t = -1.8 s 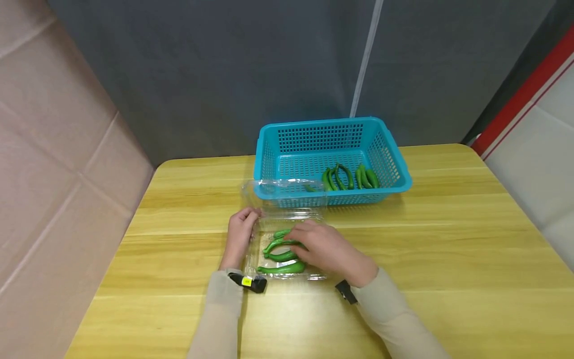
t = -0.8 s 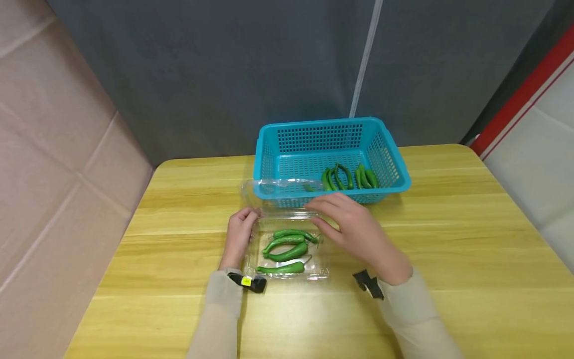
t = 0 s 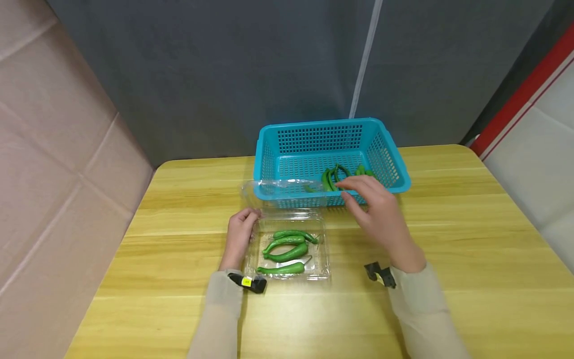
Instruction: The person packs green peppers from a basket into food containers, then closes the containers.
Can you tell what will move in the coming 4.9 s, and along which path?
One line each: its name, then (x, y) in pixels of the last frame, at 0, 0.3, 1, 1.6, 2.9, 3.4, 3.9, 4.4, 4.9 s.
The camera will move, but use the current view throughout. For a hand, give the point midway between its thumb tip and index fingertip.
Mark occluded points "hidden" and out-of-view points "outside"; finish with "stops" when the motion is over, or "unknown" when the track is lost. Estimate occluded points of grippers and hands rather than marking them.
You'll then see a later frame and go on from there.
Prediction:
first pair of green peppers: (339, 174) (339, 174) (339, 174) (339, 174) (334, 179) (343, 176) (351, 167) (354, 162) (347, 156)
right hand: (340, 192) (352, 185) (344, 179) (338, 182) (338, 186) (344, 177) (351, 164) (355, 158) (348, 156)

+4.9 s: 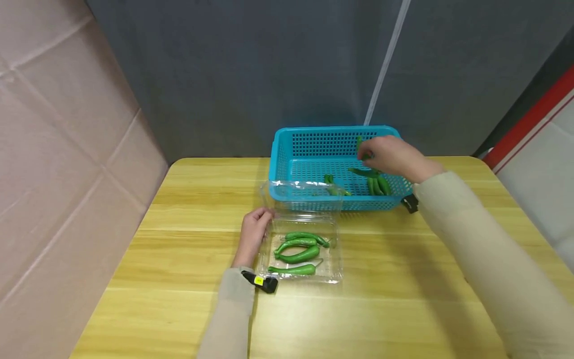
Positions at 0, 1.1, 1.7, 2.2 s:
first pair of green peppers: (363, 162) (357, 149) (342, 160) (325, 179)
right hand: (362, 161) (357, 142) (356, 167) (341, 192)

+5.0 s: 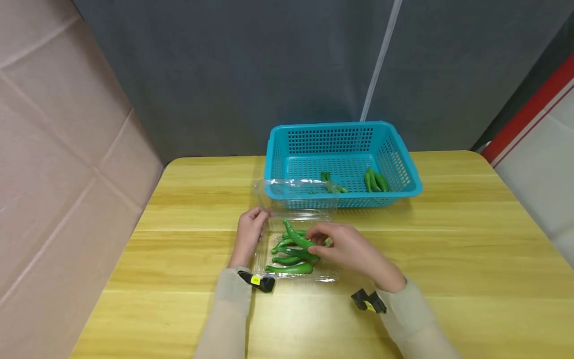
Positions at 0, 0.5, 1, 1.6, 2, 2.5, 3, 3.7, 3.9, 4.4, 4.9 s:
right hand: (307, 248) (307, 249) (304, 248) (302, 253) (302, 253) (305, 253) (303, 252) (305, 246) (308, 243) (313, 236) (327, 226)

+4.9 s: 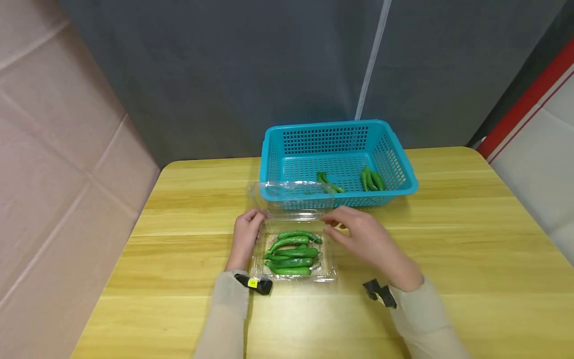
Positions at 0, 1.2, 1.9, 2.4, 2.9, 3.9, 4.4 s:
right hand: (323, 227) (361, 200) (354, 184) (340, 178) (330, 180) (333, 185) (337, 186)

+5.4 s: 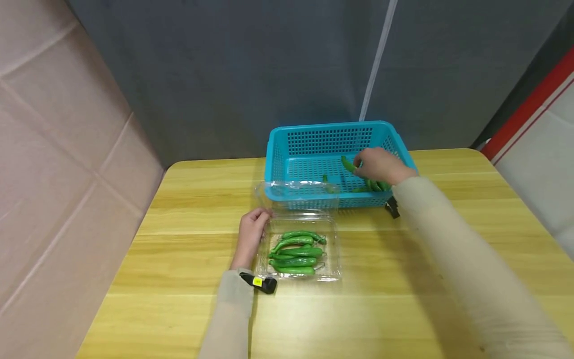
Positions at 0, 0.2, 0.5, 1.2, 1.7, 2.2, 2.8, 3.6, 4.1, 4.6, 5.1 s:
second pair of green peppers: (356, 177) (356, 174) (357, 171) (355, 168) (351, 169) (356, 174) (364, 183) (375, 191) (379, 196) (362, 201) (318, 216)
right hand: (355, 169) (358, 165) (360, 163) (359, 162) (356, 163) (363, 167) (374, 178) (390, 186) (396, 191) (380, 198) (330, 214)

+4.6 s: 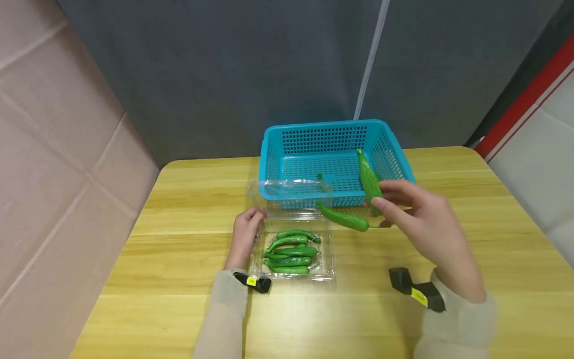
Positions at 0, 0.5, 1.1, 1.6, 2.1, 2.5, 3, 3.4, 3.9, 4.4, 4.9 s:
second pair of green peppers: (358, 200) (312, 216) (296, 226) (292, 231) (291, 235) stops
right hand: (376, 197) (325, 214) (301, 223) (300, 229) (298, 232) (298, 235) (299, 239) (297, 238) (298, 234) (308, 227) (318, 220)

